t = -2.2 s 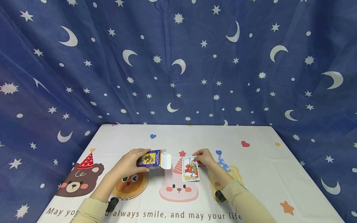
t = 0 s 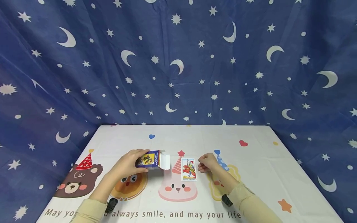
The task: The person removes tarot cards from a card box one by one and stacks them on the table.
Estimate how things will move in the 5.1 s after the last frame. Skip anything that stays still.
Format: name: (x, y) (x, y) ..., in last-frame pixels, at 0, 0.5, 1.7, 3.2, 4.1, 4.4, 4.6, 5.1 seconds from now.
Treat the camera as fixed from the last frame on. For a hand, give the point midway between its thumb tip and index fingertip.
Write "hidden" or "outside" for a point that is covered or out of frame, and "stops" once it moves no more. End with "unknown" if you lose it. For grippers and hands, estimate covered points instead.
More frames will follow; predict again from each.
blue tarot card box: (148, 159) (149, 159) hidden (149, 161) (149, 161) (152, 161) (154, 159) (158, 158)
right hand: (198, 161) (197, 162) (194, 157) (196, 165) (193, 157) (188, 156) (184, 155) (176, 156)

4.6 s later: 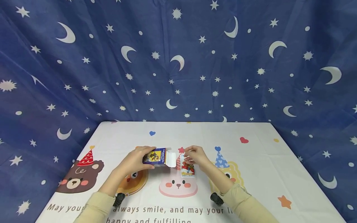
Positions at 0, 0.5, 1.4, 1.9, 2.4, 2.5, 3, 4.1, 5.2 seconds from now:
yellow tarot card with wands: hidden hidden hidden hidden (173, 158) (173, 158) (173, 158) (175, 155) (183, 159)
right hand: (184, 152) (177, 153) (172, 157) (172, 158) (173, 159) (174, 159) (176, 159) (185, 156) (191, 153)

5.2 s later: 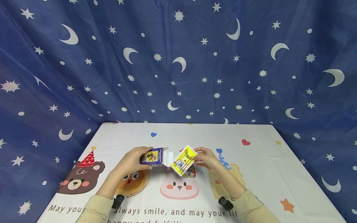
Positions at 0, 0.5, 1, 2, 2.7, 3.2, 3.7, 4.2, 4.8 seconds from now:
yellow tarot card with wands: (184, 160) (189, 166) (190, 166) (190, 167) stops

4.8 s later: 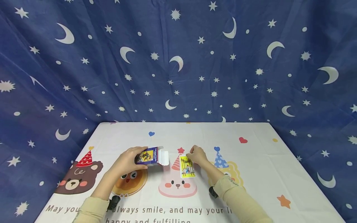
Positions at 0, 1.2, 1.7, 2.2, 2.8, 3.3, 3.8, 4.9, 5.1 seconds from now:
blue tarot card box: (147, 156) (148, 157) (151, 155) (152, 157) (152, 156) (152, 156) (152, 156) (156, 151) (156, 152)
left hand: (147, 157) (148, 158) (151, 157) (152, 158) (152, 158) (152, 157) (152, 157) (156, 152) (156, 153)
right hand: (188, 155) (184, 152) (186, 142) (194, 154) (189, 158) (189, 158) (189, 158) (180, 151) (177, 152)

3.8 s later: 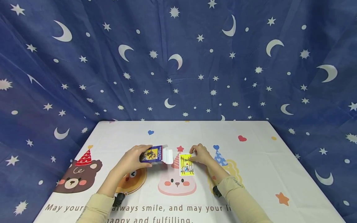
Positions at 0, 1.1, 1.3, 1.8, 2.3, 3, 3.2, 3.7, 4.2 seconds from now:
right hand: (189, 157) (179, 149) (176, 150) (170, 152) (169, 155) (172, 156) (173, 155) (176, 153) (181, 155)

